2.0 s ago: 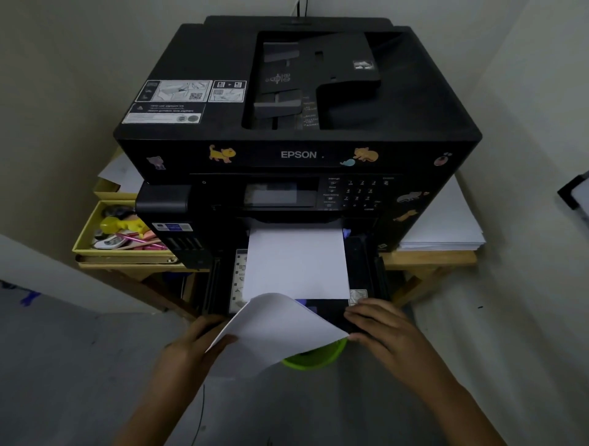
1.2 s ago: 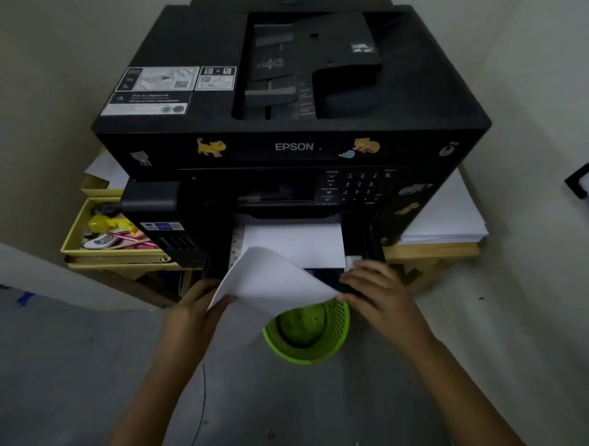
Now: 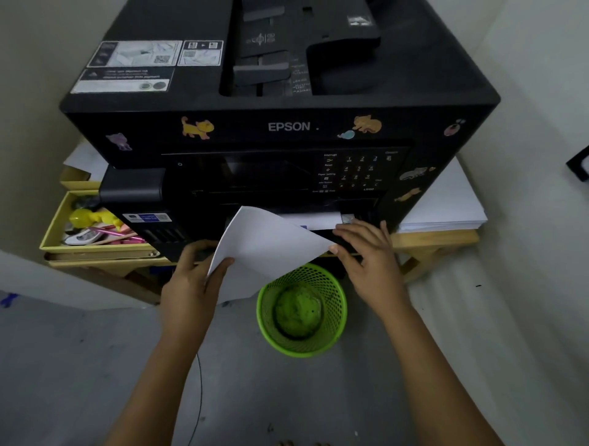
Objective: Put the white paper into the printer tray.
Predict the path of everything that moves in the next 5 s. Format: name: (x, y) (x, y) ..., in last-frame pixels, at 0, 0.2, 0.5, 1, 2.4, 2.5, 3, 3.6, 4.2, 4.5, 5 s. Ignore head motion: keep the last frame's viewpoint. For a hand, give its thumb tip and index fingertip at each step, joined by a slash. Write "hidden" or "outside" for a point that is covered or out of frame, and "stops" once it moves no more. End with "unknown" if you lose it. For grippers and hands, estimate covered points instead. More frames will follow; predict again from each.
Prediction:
white paper sheets: (264, 249) (264, 245) (268, 248) (274, 246) (280, 233) (282, 234) (268, 283) (258, 343) (207, 354) (196, 361) (201, 354)
black printer paper tray: (318, 230) (315, 224) (307, 220) (293, 222) (308, 208) (312, 209) (283, 218) stops
black printer paper tray: hidden hidden hidden hidden hidden hidden (332, 230) (332, 230) (289, 232) stops
left hand: (227, 264)/(222, 254) (228, 262)/(223, 251) (231, 262)/(231, 253) (226, 284)/(234, 246) (246, 247)/(242, 228) (246, 253)/(243, 232) (243, 279)/(245, 280) (213, 305)/(219, 303) (169, 310)/(181, 309) (168, 313)/(181, 314) (170, 308)/(184, 310)
right hand: (335, 245)/(338, 231) (336, 238)/(339, 224) (335, 237)/(343, 222) (349, 234)/(352, 226) (343, 213)/(373, 211) (343, 215)/(372, 212) (312, 274)/(310, 269) (292, 316)/(299, 315) (294, 229)/(296, 233) (295, 228)/(295, 232) (291, 223)/(293, 233)

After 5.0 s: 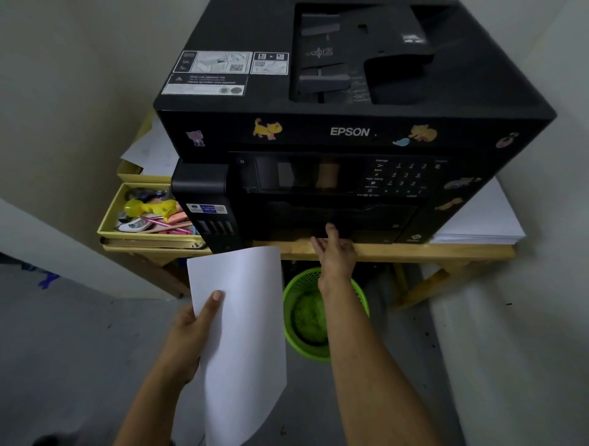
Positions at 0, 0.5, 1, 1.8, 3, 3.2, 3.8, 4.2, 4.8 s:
white paper sheets: (242, 340) (240, 337) (236, 336) (228, 340) (246, 339) (268, 339) (315, 327) (320, 324) (333, 306)
black printer paper tray: (324, 234) (323, 234) (324, 238) (328, 270) (327, 285) (336, 288) stops
left hand: (218, 294)/(227, 298) (214, 290)/(222, 290) (209, 289)/(219, 286) (192, 290)/(204, 281) (217, 285)/(233, 282) (234, 279)/(253, 277) (276, 286)/(285, 283) (282, 287)/(286, 282) (291, 277)/(295, 278)
right hand: (329, 225)/(329, 235) (330, 226)/(332, 235) (330, 241)/(332, 248) (333, 301)/(335, 295) (372, 334)/(369, 344) (344, 311)/(344, 295) (358, 305)/(356, 287) (369, 310)/(361, 301) (376, 294)/(371, 282)

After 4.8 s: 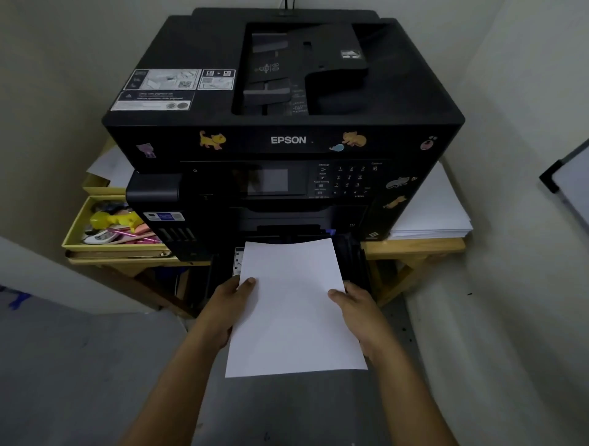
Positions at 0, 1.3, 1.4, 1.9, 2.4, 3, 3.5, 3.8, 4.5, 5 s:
white paper sheets: (293, 303) (297, 280) (297, 280) (295, 269) (295, 265) (294, 259) (292, 260) stops
black printer paper tray: (350, 267) (350, 267) (350, 267) (350, 267) (350, 267) (350, 267) (350, 267) (350, 267) (350, 267) (287, 288)
left hand: (252, 278)/(257, 280) (256, 256)/(256, 260) (257, 256)/(255, 261) (254, 253)/(259, 259) (253, 254)/(258, 257) (252, 263)/(253, 256) (255, 265)/(248, 257) (261, 264)/(249, 258) (267, 268)/(240, 254) (264, 332)/(252, 292)
right hand: (332, 290)/(328, 279) (331, 266)/(330, 261) (331, 264)/(330, 259) (328, 250)/(335, 248) (328, 261)/(333, 257) (334, 261)/(330, 257) (328, 261)/(336, 249) (326, 263)/(335, 249) (320, 265)/(334, 249) (322, 322)/(335, 289)

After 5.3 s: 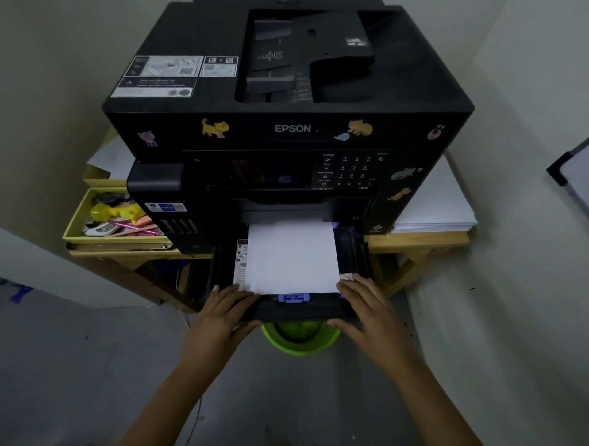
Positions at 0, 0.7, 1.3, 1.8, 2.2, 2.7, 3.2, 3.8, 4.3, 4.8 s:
black printer paper tray: (292, 279) (292, 264) (291, 247) (291, 230) (291, 225) (291, 226) (291, 225) stops
left hand: (259, 319)/(254, 295) (258, 296)/(254, 274) (261, 264)/(252, 241) (261, 239)/(249, 238) (262, 234)/(250, 235) (261, 233)/(248, 226) (261, 232)/(239, 206) (261, 227)/(232, 198) (258, 221)/(233, 200) (258, 222)/(233, 200)
right hand: (330, 316)/(341, 283) (329, 296)/(336, 269) (325, 262)/(337, 232) (322, 240)/(353, 214) (323, 235)/(351, 218) (323, 234)/(352, 219) (326, 232)/(350, 201) (326, 232)/(351, 195) (326, 223)/(351, 195) (325, 223)/(351, 196)

